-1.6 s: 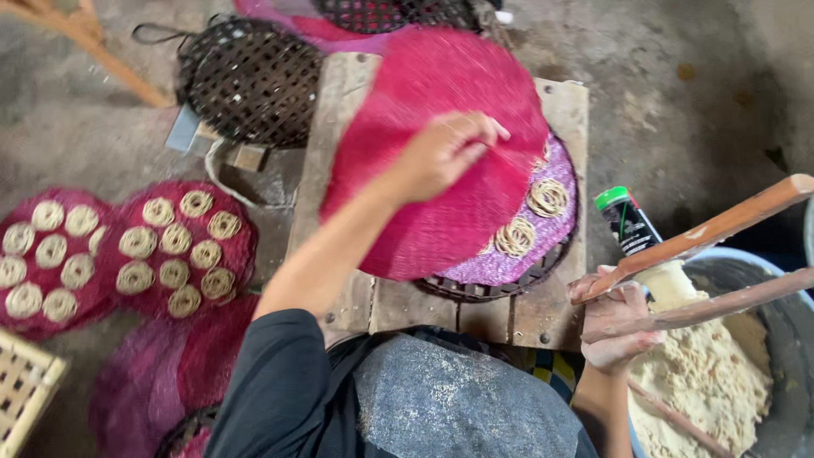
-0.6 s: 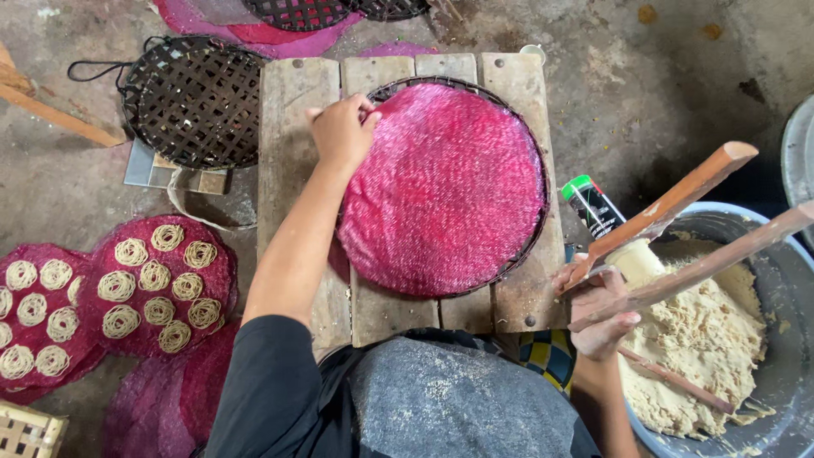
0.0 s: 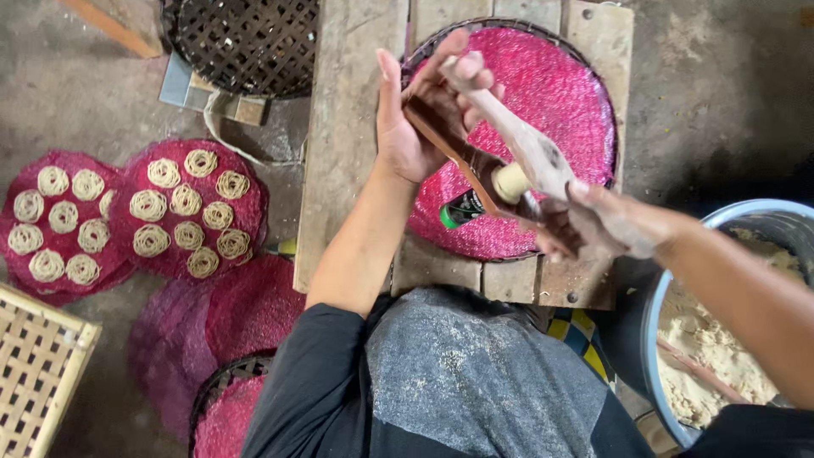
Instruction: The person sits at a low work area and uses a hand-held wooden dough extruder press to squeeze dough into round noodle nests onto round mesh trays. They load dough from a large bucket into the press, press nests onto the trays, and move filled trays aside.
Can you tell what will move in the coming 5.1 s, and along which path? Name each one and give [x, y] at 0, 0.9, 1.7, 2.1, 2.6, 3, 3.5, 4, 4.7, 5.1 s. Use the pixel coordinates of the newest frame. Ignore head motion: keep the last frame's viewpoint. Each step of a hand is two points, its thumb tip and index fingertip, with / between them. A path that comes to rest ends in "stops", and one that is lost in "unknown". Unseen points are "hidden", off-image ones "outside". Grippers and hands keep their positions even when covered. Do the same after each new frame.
wooden dough extruder press: [515, 172] [476, 156] [494, 122] [486, 124] [480, 85] [480, 83] [482, 63] [494, 74] [500, 24] [507, 23]
left hand: [381, 59]/[460, 46] [343, 72]/[384, 85] [430, 158]/[426, 119] [351, 29]/[409, 28] [352, 16]/[393, 33] [353, 10]/[390, 27] [413, 47]/[449, 68] outside outside outside
right hand: [572, 177]/[542, 219] [518, 158]/[542, 207] [537, 146]/[535, 166] [538, 125]/[521, 172] [516, 93]/[541, 141] [515, 88]/[540, 133] [523, 77]/[539, 109] [548, 77]/[532, 117] [536, 40]/[551, 75] [547, 34]/[559, 67]

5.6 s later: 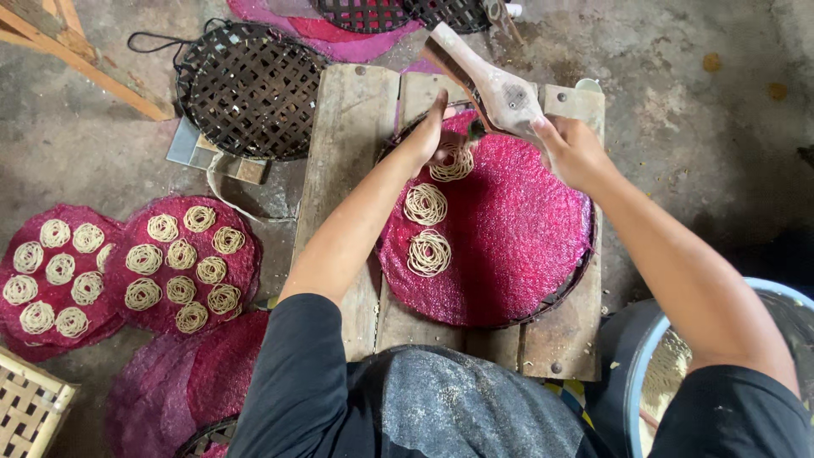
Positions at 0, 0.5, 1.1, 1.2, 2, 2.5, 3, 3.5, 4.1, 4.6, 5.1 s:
round pink mesh sheet: [486, 219] [486, 219] [469, 223] [464, 225] [456, 255] stops
dark round woven tray: [486, 215] [486, 215] [471, 226] [465, 227] [458, 254] stops
wooden dough extruder press: [502, 102] [597, 160] [671, 189] [669, 188] [454, 455] [628, 389] [734, 366] [723, 351] [708, 374] [695, 362] [713, 378]
wooden dough stick: [677, 441] [677, 441] [677, 441] [677, 441] [677, 441] [677, 441] [677, 441] [677, 441] outside [698, 418] [689, 417]
left hand: [445, 89]/[471, 107] [366, 184]/[359, 162] [379, 152]/[392, 140] [391, 133]/[405, 121] [492, 423]/[481, 402] [572, 331]/[589, 334] [681, 373]/[694, 362] [729, 380]/[754, 334] [713, 394]/[738, 358] [696, 385]/[716, 355] [728, 403]/[751, 357]
right hand: [539, 121]/[545, 148] [622, 209]/[581, 230] [684, 250]/[624, 235] [683, 250]/[625, 233] outside/[563, 435] outside outside [768, 431]/[771, 422] outside/[663, 435] [660, 386]/[658, 368] [646, 393]/[649, 371]

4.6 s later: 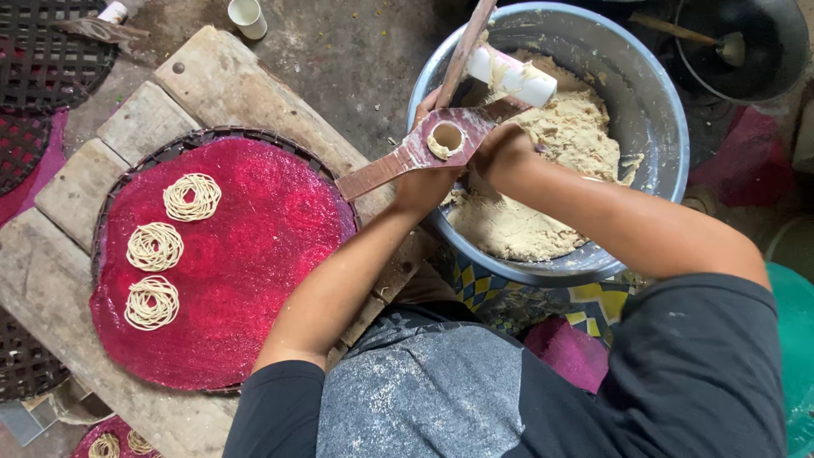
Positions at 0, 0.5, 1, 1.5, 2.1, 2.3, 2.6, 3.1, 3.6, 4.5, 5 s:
wooden dough extruder press: [450, 131] [451, 136] [446, 132] [439, 122] [412, 95] [445, 126] [450, 140] [440, 135] [435, 131] [436, 110] [418, 98]
wooden dough stick: [515, 155] [511, 160] [481, 223] [497, 183] [569, 196] [584, 169] [579, 153] [592, 144] [615, 161] [613, 158] [653, 162]
left hand: [468, 145]/[454, 110] [476, 141]/[450, 93] [470, 139]/[448, 95] [464, 133]/[441, 92] [432, 116]/[415, 83] [459, 142]/[447, 84] [471, 175]/[473, 133] [465, 166]/[470, 125] [448, 160]/[447, 99] [468, 146]/[467, 107] [452, 134]/[451, 109]
right hand: [485, 159]/[476, 147] [485, 173]/[476, 155] [486, 227]/[481, 218] [495, 185]/[495, 187] [558, 197]/[544, 195] [566, 164]/[556, 167] [517, 160]/[508, 150] [563, 148]/[542, 135] [563, 149]/[564, 138] [547, 143]/[540, 130] [578, 137]/[574, 126]

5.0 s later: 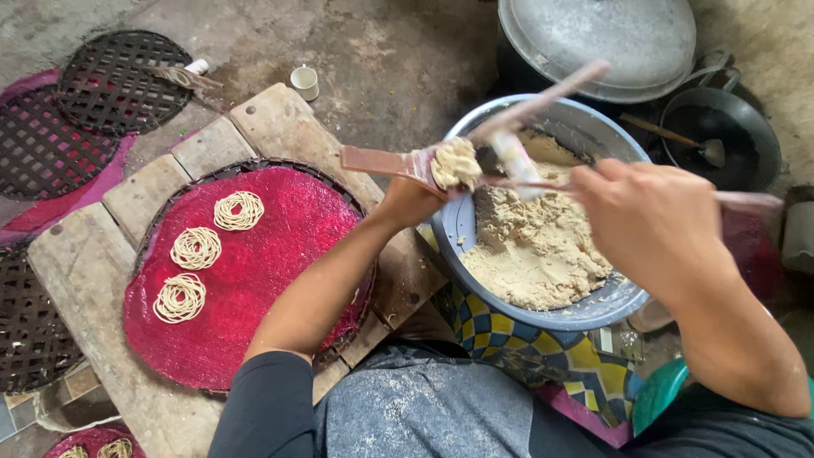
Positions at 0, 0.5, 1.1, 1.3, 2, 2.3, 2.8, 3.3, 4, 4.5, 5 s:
wooden dough extruder press: [448, 159] [448, 176] [459, 176] [466, 175] [466, 145] [480, 141] [396, 140] [267, 252] [202, 258] [177, 277] [168, 291]
wooden dough stick: [623, 193] [622, 192] [636, 174] [583, 198] [505, 204] [536, 193] [539, 155] [517, 195] [489, 247] stops
left hand: [473, 191]/[474, 171] [474, 207]/[472, 165] [472, 180]/[470, 142] [485, 193]/[484, 138] [474, 147]/[467, 106] [485, 160]/[460, 93] [393, 192]/[399, 180] [294, 292]/[283, 267] [221, 313]/[195, 271] [2, 344]/[10, 302] [27, 330]/[35, 317]
right hand: [578, 198]/[575, 190] [567, 199]/[564, 193] [585, 185]/[599, 182] [523, 192]/[528, 193] [504, 228]/[497, 195] [529, 206]/[521, 184] [517, 188]/[536, 132] [272, 209]/[231, 173] [271, 254]/[273, 255] [225, 237]/[262, 256] [193, 264]/[279, 273]

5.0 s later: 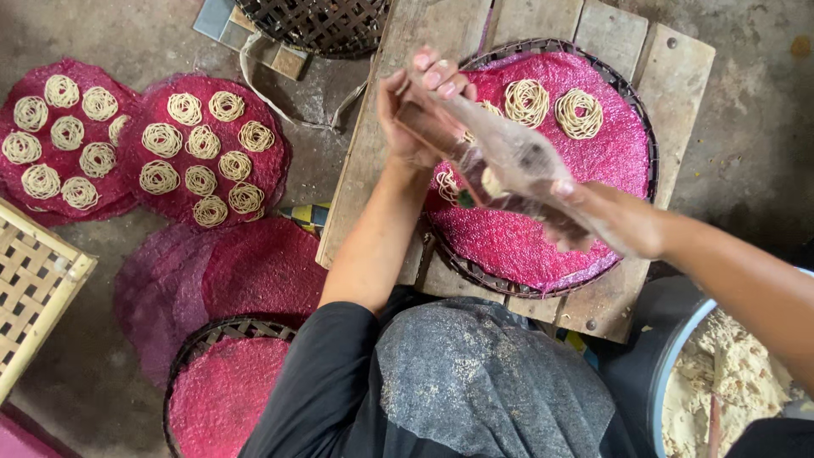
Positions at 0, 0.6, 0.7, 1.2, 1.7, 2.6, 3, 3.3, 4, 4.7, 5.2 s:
wooden dough extruder press: [506, 163] [513, 143] [513, 137] [512, 127] [560, 164] [710, 277] [596, 232] [530, 168] [490, 134] [515, 127] [540, 178]
round noodle nest: [453, 186] [453, 186] [453, 186] [453, 186] [456, 184] outside hidden hidden hidden hidden hidden
left hand: [399, 66]/[419, 67] [402, 42]/[430, 41] [405, 25]/[439, 23] [438, 121]/[447, 109] [460, 195]/[450, 145] outside [570, 99]/[629, 90] [420, 55]/[462, 64] [361, 47]/[402, 55] [438, 94]/[466, 113] [424, 110]/[468, 78]
right hand: [561, 178]/[558, 235] [565, 162]/[573, 214] [567, 159]/[564, 205] [561, 159]/[536, 175] [634, 214]/[570, 218] [706, 359]/[641, 289] [649, 282]/[571, 258] [584, 184]/[554, 220] [537, 161]/[556, 205] [558, 157]/[564, 179] [597, 194]/[571, 230]

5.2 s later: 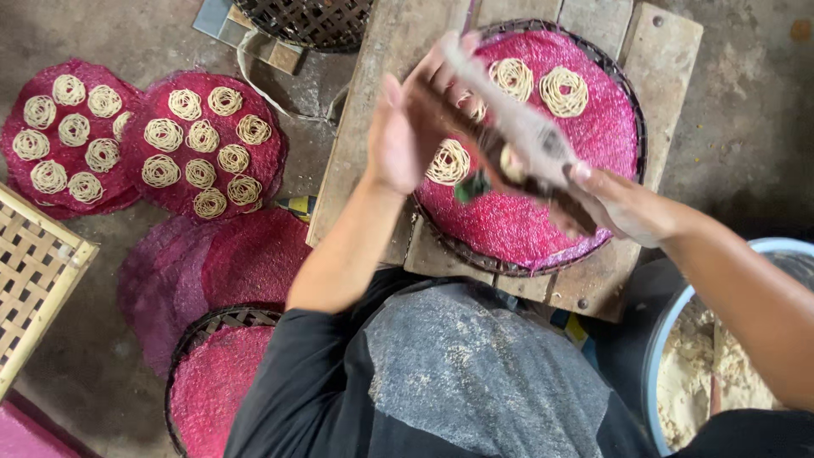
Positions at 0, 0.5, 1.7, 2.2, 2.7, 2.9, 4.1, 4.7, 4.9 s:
wooden dough extruder press: [519, 150] [512, 183] [552, 145] [538, 119] [534, 93] [525, 111] [672, 136] [752, 127] [759, 132]
left hand: [397, 80]/[442, 50] [389, 84]/[428, 117] [477, 159]/[481, 131] [432, 11]/[471, 42] outside/[464, 28] [425, 21]/[455, 44] [418, 156]/[402, 127] [406, 98]/[410, 68] [444, 50]/[461, 26]
right hand: [579, 167]/[557, 207] [557, 201]/[572, 246] [592, 180]/[585, 177] [586, 140]/[575, 176] [571, 115]/[583, 147] [567, 124]/[565, 152] [687, 199]/[638, 201] [754, 194]/[684, 169] [746, 194]/[683, 166]

